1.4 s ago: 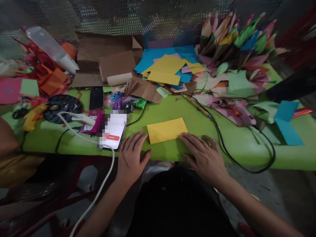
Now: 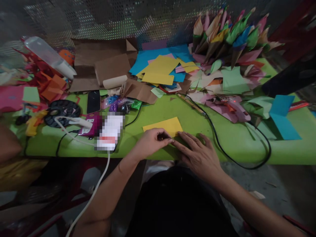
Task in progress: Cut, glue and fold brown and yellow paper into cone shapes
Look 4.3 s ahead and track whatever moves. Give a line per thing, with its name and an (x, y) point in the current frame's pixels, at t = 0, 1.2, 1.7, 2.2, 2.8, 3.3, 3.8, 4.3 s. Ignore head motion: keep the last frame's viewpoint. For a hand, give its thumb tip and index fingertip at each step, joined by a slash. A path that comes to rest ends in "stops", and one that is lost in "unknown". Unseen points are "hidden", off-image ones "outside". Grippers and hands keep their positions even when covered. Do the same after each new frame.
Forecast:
yellow paper sheet: (163, 127) (163, 127) (162, 132) (169, 137) (171, 140) (170, 130) (169, 128) (169, 126)
left hand: (172, 139)/(170, 142) (145, 140)/(143, 122) (146, 135)/(148, 128) (169, 162)/(170, 151) (157, 154)/(167, 145) (154, 134)/(153, 137) (154, 133)/(153, 126) (154, 131)/(153, 122)
right hand: (180, 151)/(170, 140) (180, 151)/(172, 139) (181, 149)/(175, 134) (185, 144)/(174, 144) (196, 144)/(186, 145) (186, 133)/(193, 140) (185, 132)/(179, 129) (185, 131)/(180, 129)

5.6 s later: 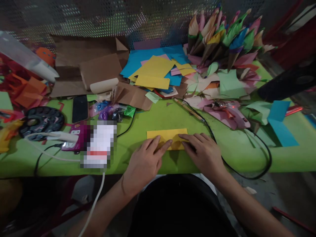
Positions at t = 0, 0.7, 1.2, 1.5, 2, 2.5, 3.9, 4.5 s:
yellow paper sheet: (167, 138) (169, 141) (171, 143) (171, 143) (171, 143) (175, 145) (166, 155) (165, 139)
left hand: (161, 155)/(169, 141) (165, 165)/(166, 145) (148, 167)/(152, 149) (150, 167)/(154, 149) (167, 164)/(171, 148) (169, 149)/(169, 132) (160, 164)/(165, 171) (137, 151)/(138, 139)
right hand: (183, 141)/(179, 137) (188, 163)/(178, 151) (189, 163)/(180, 150) (191, 164)/(183, 154) (185, 165)/(179, 153) (195, 163)/(189, 148) unknown

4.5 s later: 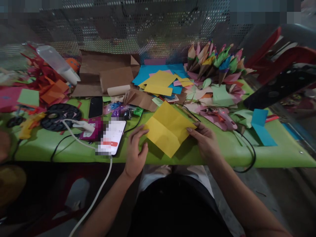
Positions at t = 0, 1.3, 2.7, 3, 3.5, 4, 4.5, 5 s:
yellow paper sheet: (169, 128) (178, 139) (181, 129) (182, 129) (179, 131) (173, 129) (177, 126) (176, 126)
left hand: (145, 141)/(147, 130) (172, 146)/(172, 145) (171, 136)/(171, 140) (171, 136)/(169, 141) (169, 137)/(165, 147) (165, 136)/(160, 146) (171, 138)/(167, 142) (168, 142)/(166, 144)
right hand: (186, 129)/(190, 128) (186, 140)/(189, 113) (187, 129)/(187, 128) (190, 126)/(188, 128) (198, 121)/(191, 131) (223, 113)/(213, 128) (175, 134)/(175, 137) (177, 134)/(177, 139)

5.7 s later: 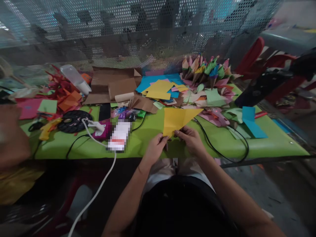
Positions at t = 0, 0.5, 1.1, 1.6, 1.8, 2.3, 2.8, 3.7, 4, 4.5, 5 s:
yellow paper sheet: (177, 119) (178, 119) (176, 120) (173, 121) (172, 125) (163, 127) (173, 131) (168, 119) (169, 122) (171, 130) (172, 135)
left hand: (168, 136)/(166, 145) (170, 137)/(170, 143) (172, 131)/(170, 134) (173, 137)/(171, 137) (171, 141)/(168, 141) (161, 143)/(158, 144) (162, 142)/(166, 132) (161, 133)/(157, 135) (159, 135)/(157, 138) (165, 132)/(162, 133) (169, 133)/(166, 136)
right hand: (173, 131)/(175, 134) (174, 132)/(175, 132) (173, 132)/(174, 134) (178, 127)/(179, 130) (183, 123)/(185, 129) (193, 120)/(191, 121) (178, 134)/(178, 124) (183, 125)/(180, 122) (177, 128)/(177, 119) (176, 131)/(178, 131) (176, 130)/(179, 134)

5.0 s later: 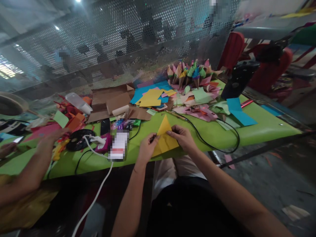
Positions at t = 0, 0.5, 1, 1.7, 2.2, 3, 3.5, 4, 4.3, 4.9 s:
yellow paper sheet: (164, 137) (169, 143) (170, 146) (169, 148) (164, 149) (167, 144) (168, 140) (161, 130) (162, 130) (167, 131)
left hand: (161, 136)/(160, 139) (165, 140)/(165, 143) (166, 141)/(166, 145) (164, 145)/(162, 150) (161, 145)/(159, 149) (157, 145)/(156, 150) (154, 143)/(155, 145) (151, 137)/(152, 140) (151, 137)/(152, 140) (154, 136)/(155, 133)
right hand: (166, 132)/(171, 135) (164, 137)/(164, 133) (164, 135)/(168, 136) (168, 129)/(174, 134) (168, 128)/(172, 132) (171, 127)/(172, 127) (173, 125)/(173, 125) (172, 126)/(172, 125) (171, 126)/(172, 125) (166, 133)/(167, 133)

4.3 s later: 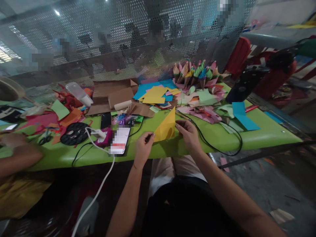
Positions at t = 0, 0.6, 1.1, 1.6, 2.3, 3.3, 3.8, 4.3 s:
yellow paper sheet: (166, 128) (171, 129) (172, 132) (171, 123) (167, 119) (167, 124) (168, 124) (171, 122)
left hand: (154, 134)/(155, 137) (157, 133)/(157, 131) (160, 132)/(162, 132) (158, 123)/(160, 122) (157, 124)/(159, 125) (157, 124)/(158, 125) (157, 125)/(159, 124) (161, 126)/(163, 122)
right hand: (176, 124)/(176, 123) (170, 131)/(171, 132) (169, 132)/(167, 131) (164, 124)/(165, 124) (164, 128)/(164, 129) (161, 133)/(163, 134) (160, 135)/(161, 132) (163, 130)/(164, 129)

